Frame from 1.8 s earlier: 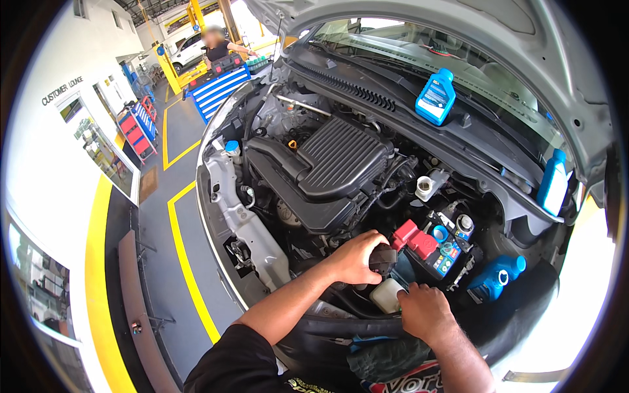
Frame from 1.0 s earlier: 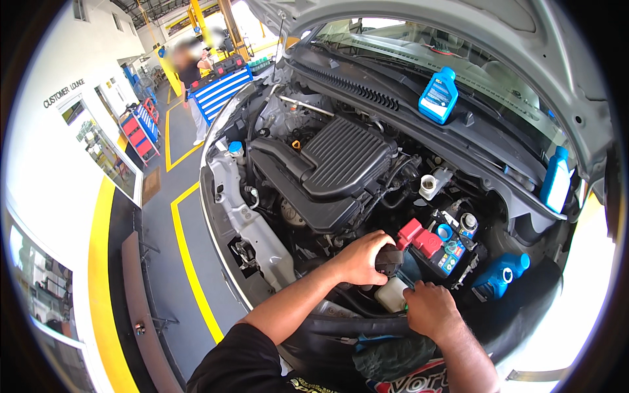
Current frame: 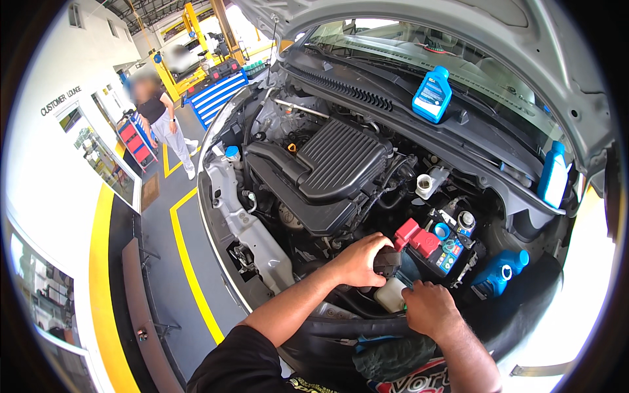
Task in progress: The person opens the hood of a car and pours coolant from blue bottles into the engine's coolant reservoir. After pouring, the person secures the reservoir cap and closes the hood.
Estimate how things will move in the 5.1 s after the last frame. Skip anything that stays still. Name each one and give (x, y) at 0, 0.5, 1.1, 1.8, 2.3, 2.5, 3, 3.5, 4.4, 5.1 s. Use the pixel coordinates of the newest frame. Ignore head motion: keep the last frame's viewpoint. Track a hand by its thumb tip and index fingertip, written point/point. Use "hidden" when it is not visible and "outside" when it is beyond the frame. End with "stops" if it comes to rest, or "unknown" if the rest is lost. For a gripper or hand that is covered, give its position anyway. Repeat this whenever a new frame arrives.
black camera with strap: (387, 261) (387, 262) (387, 259) (388, 260) (389, 262) (389, 262) (389, 262) (402, 255) (352, 313) (322, 324)
left hand: (381, 278)/(391, 249) (382, 278)/(390, 249) (384, 275)/(392, 246) (381, 277)/(391, 243) (381, 278)/(392, 247) (381, 278)/(393, 247) (382, 279)/(395, 247) (394, 277)/(407, 243) (362, 325)/(331, 298) (341, 343)/(304, 315)
right hand: (412, 312)/(413, 301) (411, 313)/(412, 301) (412, 312)/(412, 301) (412, 313)/(412, 301) (412, 313)/(412, 301) (411, 313)/(412, 301) (412, 313)/(413, 301) (422, 306)/(423, 294) (411, 284)/(410, 271) outside

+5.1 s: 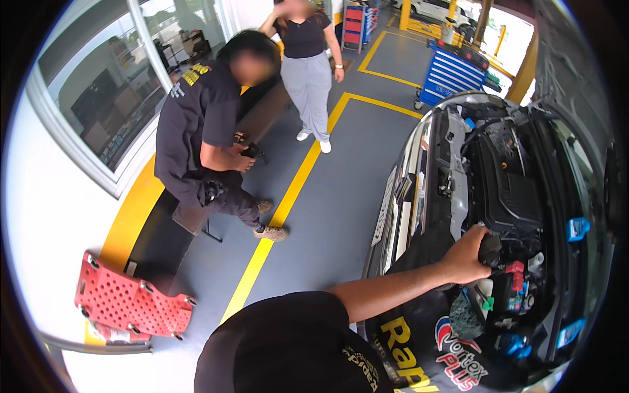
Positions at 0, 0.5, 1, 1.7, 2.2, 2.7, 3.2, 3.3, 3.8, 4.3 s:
black camera with strap: (490, 250) (511, 271) (521, 241) (524, 242) (521, 239) (519, 240) (519, 247) (519, 247) (517, 248) (519, 258)
left hand: (484, 268)/(487, 237) (502, 288)/(511, 261) (522, 259)/(523, 233) (521, 253)/(523, 228) (519, 252)/(521, 227) (517, 254)/(521, 229) (516, 259)/(522, 234) (515, 260)/(522, 235) (510, 267)/(523, 239) (511, 274)/(526, 249)
right hand: (387, 373)/(389, 361) (401, 373)/(400, 367) (363, 382)/(355, 379) (506, 359)/(511, 346) (503, 301)/(505, 296) (493, 298)/(495, 296) (519, 298)/(521, 296) (538, 300)/(541, 295) (589, 260)/(591, 252) (590, 250)/(589, 247)

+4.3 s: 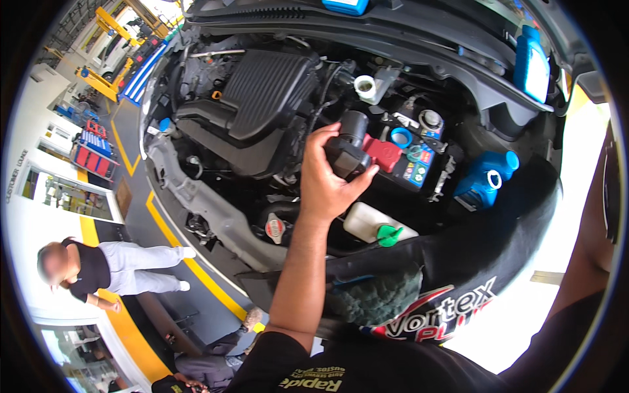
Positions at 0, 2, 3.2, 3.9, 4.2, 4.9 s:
black camera with strap: (348, 147) (321, 136) (342, 60) (348, 57) (341, 57) (363, 62)
left hand: (371, 168)/(336, 131) (347, 147)/(305, 131) (356, 81)/(330, 58) (361, 78)/(335, 51) (356, 78)/(332, 57) (367, 90)/(341, 57)
right hand: outside (396, 219)/(375, 159) (397, 199)/(400, 188) (397, 202)/(400, 189) (393, 208)/(394, 196) (392, 211)/(394, 200)

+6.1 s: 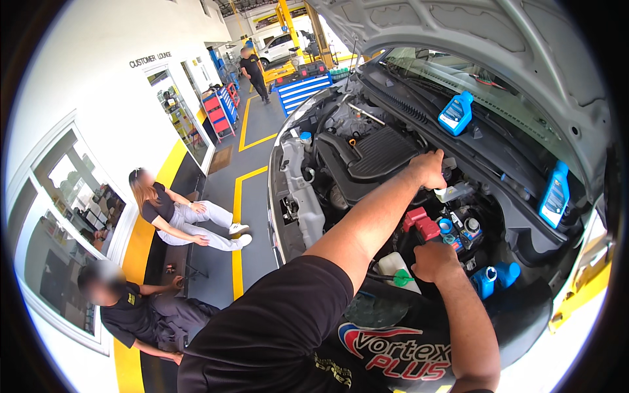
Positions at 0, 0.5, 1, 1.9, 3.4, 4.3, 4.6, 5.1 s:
black camera with strap: (447, 165) (447, 166) (446, 165) (450, 168) (410, 188) (410, 197) stops
left hand: (440, 187)/(436, 158) (439, 187)/(436, 157) (440, 187)/(435, 156) (439, 187)/(437, 160) (413, 196)/(404, 174) (415, 210)/(404, 183) (415, 208)/(404, 182) (410, 207)/(403, 182)
right hand: (414, 269)/(421, 260) (415, 269)/(421, 261) (415, 268)/(421, 260) (414, 268)/(420, 260) (419, 268)/(418, 266) (416, 289)/(424, 280) stops

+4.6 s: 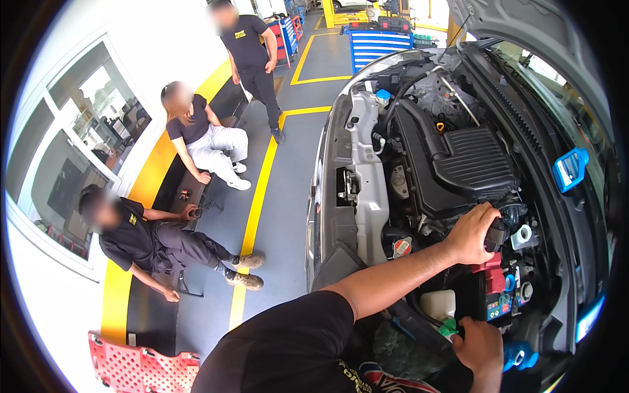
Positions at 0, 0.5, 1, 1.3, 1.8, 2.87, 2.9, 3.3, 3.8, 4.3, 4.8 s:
black camera with strap: (496, 234) (496, 235) (487, 228) (480, 224) (480, 238) (490, 225) (492, 226) (499, 228) stops
left hand: (490, 247)/(497, 215) (489, 247)/(496, 216) (482, 237)/(491, 213) (475, 237)/(483, 211) (478, 252)/(492, 225) (489, 240)/(484, 216) (488, 241)/(485, 217) (499, 247)/(497, 218) (497, 254)/(499, 223) (497, 251)/(497, 220) (496, 248)/(498, 221)
right hand: (453, 341)/(463, 327) (453, 339)/(463, 333) (451, 340)/(459, 334) (462, 335)/(465, 324) (483, 252)/(495, 226) (466, 340)/(472, 324) (468, 339)/(474, 323) (457, 344)/(462, 330) (451, 344)/(459, 330) (451, 346)/(459, 332) (545, 366)/(549, 358)

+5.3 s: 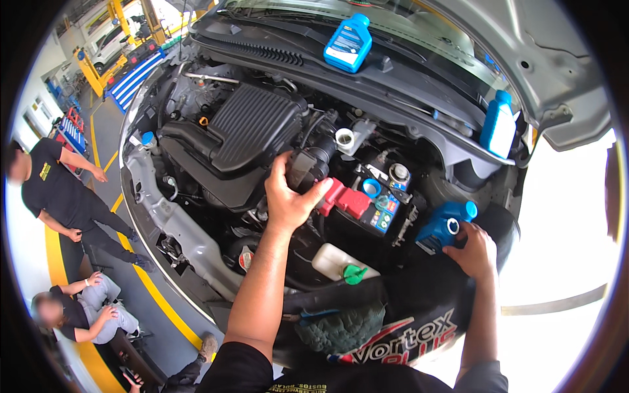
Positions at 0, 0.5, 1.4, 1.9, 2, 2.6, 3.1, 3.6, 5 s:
black camera with strap: (309, 167) (321, 161) (317, 154) (320, 152) (302, 153) (322, 148) (315, 145) (313, 147) (309, 151)
uncapped blue bottle: (439, 234) (443, 232) (443, 230) (449, 230) (440, 223) (424, 162) (415, 163) (409, 168) (375, 145)
left hand: (328, 179)/(300, 155) (343, 179)/(312, 151) (308, 161)/(311, 142) (315, 158)/(315, 138) (301, 160)/(307, 138) (316, 153)/(322, 140) (310, 158)/(309, 138) (314, 165)/(311, 141) (303, 164)/(308, 148)
right hand: (448, 250)/(459, 230) (451, 250)/(466, 225) (444, 240)/(460, 223) (454, 249)/(467, 218) (445, 243)/(463, 215) (442, 167)/(448, 146) (432, 161)/(430, 142) (414, 182)/(418, 147) (387, 160)/(389, 128)

